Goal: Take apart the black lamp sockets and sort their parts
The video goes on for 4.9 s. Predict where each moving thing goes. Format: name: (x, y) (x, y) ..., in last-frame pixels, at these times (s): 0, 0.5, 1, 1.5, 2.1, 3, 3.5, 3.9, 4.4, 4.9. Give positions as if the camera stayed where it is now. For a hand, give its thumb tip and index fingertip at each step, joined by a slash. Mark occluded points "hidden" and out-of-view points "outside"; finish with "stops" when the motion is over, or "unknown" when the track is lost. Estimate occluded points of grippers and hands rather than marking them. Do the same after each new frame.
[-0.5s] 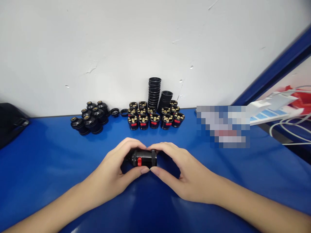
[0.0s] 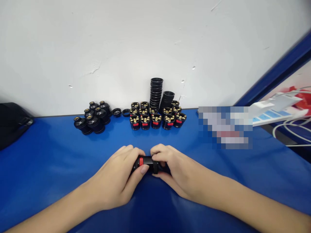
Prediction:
black lamp socket body with red switch: (146, 163) (150, 163) (149, 162) (148, 161) (148, 161) (148, 160) (150, 159) stops
black threaded socket ring: (155, 164) (160, 162) (159, 161) (157, 160) (158, 159) (157, 158) (159, 156) stops
left hand: (145, 166)/(146, 167) (152, 172)/(152, 157) (150, 169)/(150, 157) (148, 168)/(149, 156) (148, 167)/(149, 155) (147, 166)/(148, 155) (147, 168)/(150, 154) (145, 165)/(150, 154) stops
right hand: (157, 168)/(153, 165) (158, 169)/(150, 152) (159, 170)/(151, 151) (159, 166)/(151, 147) (157, 169)/(150, 147) (158, 163)/(150, 150) (158, 162)/(150, 153) (157, 162)/(150, 150) (160, 160)/(151, 148) (159, 160)/(151, 148)

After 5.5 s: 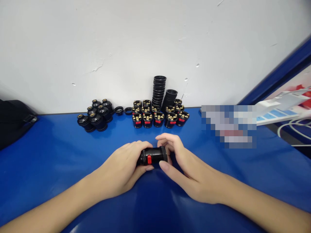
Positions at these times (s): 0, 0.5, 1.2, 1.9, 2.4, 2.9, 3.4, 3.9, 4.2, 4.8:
black lamp socket body with red switch: (154, 156) (154, 156) (154, 157) (154, 157) (154, 156) (153, 154) (153, 153) (156, 163) (156, 165) (154, 162)
black threaded socket ring: (164, 154) (164, 154) (165, 155) (165, 155) (164, 154) (164, 152) (167, 142) hidden hidden hidden
left hand: (149, 163)/(154, 152) (149, 163)/(154, 152) (149, 164)/(154, 153) (149, 163)/(154, 152) (149, 163)/(154, 152) (148, 163)/(152, 148) (147, 161)/(144, 146) (152, 176)/(150, 153) (153, 171)/(143, 170) (148, 157)/(139, 172)
right hand: (162, 160)/(156, 142) (163, 160)/(155, 145) (162, 162)/(156, 148) (162, 164)/(156, 145) (162, 157)/(154, 149) (162, 155)/(151, 143) (167, 150)/(152, 134) (156, 173)/(154, 161) (152, 175)/(153, 164) (162, 161)/(147, 153)

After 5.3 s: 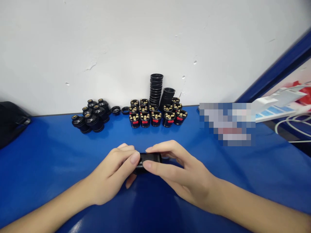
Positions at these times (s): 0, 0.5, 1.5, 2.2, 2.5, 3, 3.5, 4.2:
black lamp socket body with red switch: (149, 161) (152, 159) (159, 148) (157, 154) (157, 156) (156, 157) stops
black domed socket cap: (136, 161) (136, 159) (122, 131) (112, 109) (116, 106) hidden hidden (118, 108)
left hand: (141, 152)/(131, 179) (147, 162)/(145, 166) (129, 138)/(125, 122) (118, 111)/(116, 100) (118, 105)/(116, 102) (123, 106)/(120, 107) (121, 107)/(115, 111) (134, 122)/(132, 122)
right hand: (160, 167)/(144, 168) (160, 169)/(152, 158) (162, 156)/(153, 135) (159, 162)/(151, 148) (160, 164)/(150, 149) (159, 165)/(150, 150) (159, 165)/(149, 150) (160, 161)/(151, 147)

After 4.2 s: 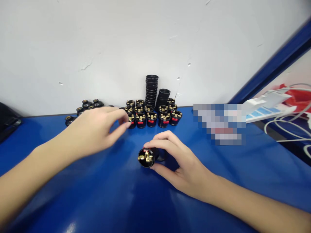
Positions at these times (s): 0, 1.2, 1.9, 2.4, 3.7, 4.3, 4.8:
black threaded socket ring: hidden (158, 150) (152, 157) (120, 110) stops
left hand: (127, 124)/(126, 124) (140, 157)/(145, 149) (135, 156)/(149, 159) (117, 117)/(120, 114) (120, 109)/(119, 107) (99, 111)/(95, 102) (99, 113)/(100, 102)
right hand: (153, 162)/(144, 148) (159, 152)/(156, 149) (155, 170)/(171, 151) (151, 170)/(151, 140) (151, 172)/(145, 146) (152, 173)/(144, 150) (152, 173)/(144, 150)

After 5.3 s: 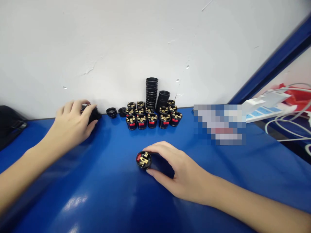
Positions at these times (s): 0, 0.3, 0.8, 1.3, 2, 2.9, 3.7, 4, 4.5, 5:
black lamp socket body with red switch: (144, 160) (139, 162) (111, 138) (98, 121) (100, 113) stops
assembled black lamp socket with red switch: (83, 128) (80, 128) (80, 128) (82, 125) (83, 123) (143, 151) (142, 160) (143, 159) (142, 161) (140, 164)
left hand: (97, 119)/(98, 107) (134, 169)/(149, 149) (114, 145)/(122, 137) (98, 120)/(103, 115) (94, 109)/(86, 105) (140, 156)/(144, 151) (149, 167)/(149, 153) (148, 166)/(148, 150) (147, 165)/(145, 156) (146, 160)/(144, 161)
right hand: (152, 169)/(143, 156) (150, 165)/(144, 159) (152, 165)/(146, 167) (153, 166)/(148, 168) (153, 166)/(149, 169) (158, 143)/(151, 142) (155, 154)/(147, 155) (153, 156)/(144, 150) (151, 161)/(141, 148) (153, 168)/(138, 151)

